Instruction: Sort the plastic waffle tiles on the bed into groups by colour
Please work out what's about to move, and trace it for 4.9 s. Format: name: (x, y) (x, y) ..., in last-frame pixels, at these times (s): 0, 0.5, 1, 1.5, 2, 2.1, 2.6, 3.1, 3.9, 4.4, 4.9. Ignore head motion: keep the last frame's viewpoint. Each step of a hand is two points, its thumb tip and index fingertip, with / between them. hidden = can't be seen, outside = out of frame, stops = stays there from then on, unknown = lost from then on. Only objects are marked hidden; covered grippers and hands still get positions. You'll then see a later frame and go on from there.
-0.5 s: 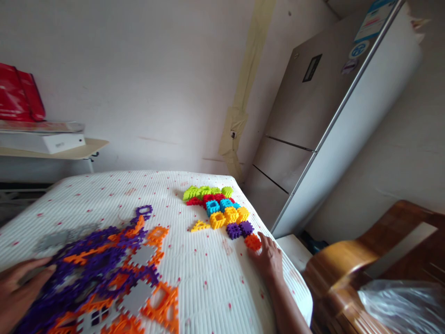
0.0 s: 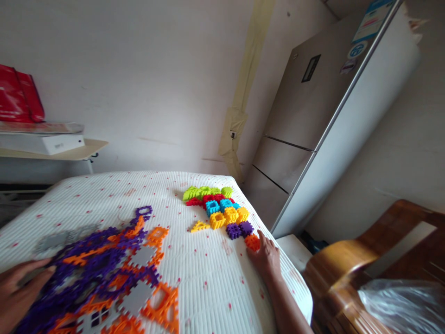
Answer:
purple square frame tile: hidden hidden hidden hidden (134, 223) (133, 223) (128, 235) (130, 244) (148, 247) (236, 227) (219, 240)
right hand: (253, 247)/(259, 232) (252, 246)/(259, 232) (238, 248)/(240, 235) (175, 264)/(171, 272) (177, 261)/(172, 270) (177, 262)/(172, 270) (158, 270)/(157, 269) (153, 259)/(151, 239) (152, 265)/(161, 240) (237, 232)/(239, 229) (221, 246)/(223, 246)

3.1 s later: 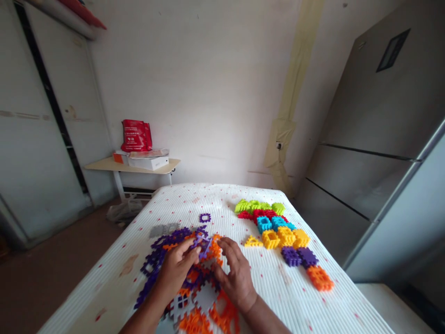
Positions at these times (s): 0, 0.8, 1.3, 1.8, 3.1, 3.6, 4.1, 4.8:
purple square frame tile: (202, 245) (214, 251) (296, 252) (275, 261) (275, 255) (275, 256) (276, 258) hidden
purple square frame tile: (204, 218) (204, 218) (204, 218) (204, 218) (204, 218) (204, 218) (206, 218) (233, 244)
left hand: (198, 247)/(202, 243) (198, 258)/(198, 249) unknown
right hand: (220, 264)/(218, 245) (220, 270)/(225, 248) (299, 259)/(301, 255) (279, 270)/(281, 270) (274, 262)/(271, 271) (269, 260)/(263, 258) (213, 223)/(207, 220) (240, 240)/(234, 242)

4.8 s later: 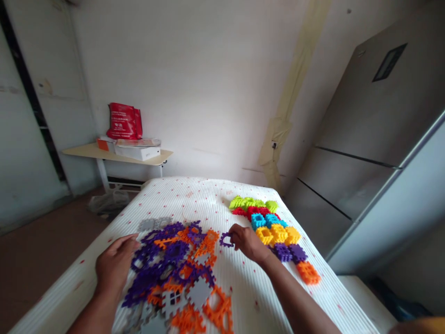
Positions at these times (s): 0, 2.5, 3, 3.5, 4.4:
purple square frame tile: (227, 239) (268, 249) stops
left hand: (135, 238)/(136, 235) (140, 243)/(137, 236) (140, 242)/(137, 236) (137, 240)/(138, 236) (187, 239)/(197, 237)
right hand: (235, 236)/(229, 238) (271, 259)/(263, 260) (271, 259)/(264, 260) (266, 257)/(260, 259) (247, 266)/(247, 276)

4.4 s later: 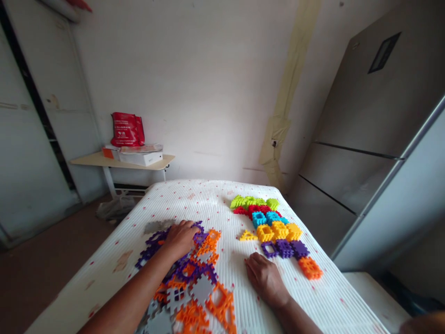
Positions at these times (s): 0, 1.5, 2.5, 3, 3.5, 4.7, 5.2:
purple square frame tile: hidden (207, 254) (240, 259) (240, 260) (238, 260) (270, 247) (271, 246)
left hand: (189, 239)/(199, 236) (203, 256)/(199, 250) (200, 255)/(197, 253) (198, 255)/(195, 252) (197, 255)/(194, 251) stops
right hand: (249, 262)/(249, 273) (220, 275)/(220, 254) (248, 259)/(247, 250) (251, 273)/(244, 256) (249, 273)/(241, 254) (276, 258)/(272, 250) (274, 257)/(270, 251)

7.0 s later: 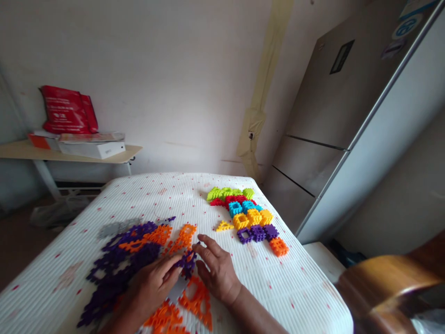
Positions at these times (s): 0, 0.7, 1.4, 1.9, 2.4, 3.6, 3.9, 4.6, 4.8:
purple triangular waffle tile: (188, 260) (236, 240) (230, 252) (224, 245) (225, 239) stops
pile of purple, orange and grey tiles: (147, 271) (147, 271) (147, 271) (147, 271) (147, 271) (151, 277) (152, 278) (157, 269) (156, 263)
left hand: (178, 266)/(184, 257) (177, 266)/(182, 258) (175, 264)/(181, 258) (174, 263)/(180, 258) (166, 256)/(170, 253) unknown
right hand: (202, 261)/(193, 248) (240, 249)/(233, 246) (237, 255)/(222, 253) (229, 245)/(226, 250) (230, 241)/(226, 246) (217, 259)/(215, 264) (218, 257)/(215, 265) (209, 271)/(207, 260) outside/(193, 284)

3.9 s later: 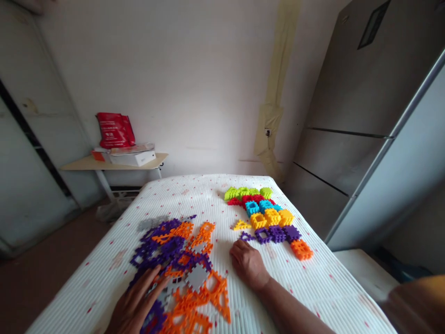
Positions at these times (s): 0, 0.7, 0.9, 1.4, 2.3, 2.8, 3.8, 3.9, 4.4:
pile of purple, orange and grey tiles: (177, 267) (182, 260) (180, 255) stops
left hand: (158, 328)/(164, 281) (172, 283)/(178, 253) (172, 287)/(175, 256) (163, 276)/(166, 254) (151, 269)/(161, 260) (167, 248)/(178, 240) (174, 240)/(185, 238) (174, 240)/(183, 241) (173, 242)/(181, 242)
right hand: (236, 255)/(233, 262) (227, 267)/(225, 256) outside/(212, 277) (199, 302)/(198, 257) (220, 246)/(217, 249) (219, 248)/(215, 252) stops

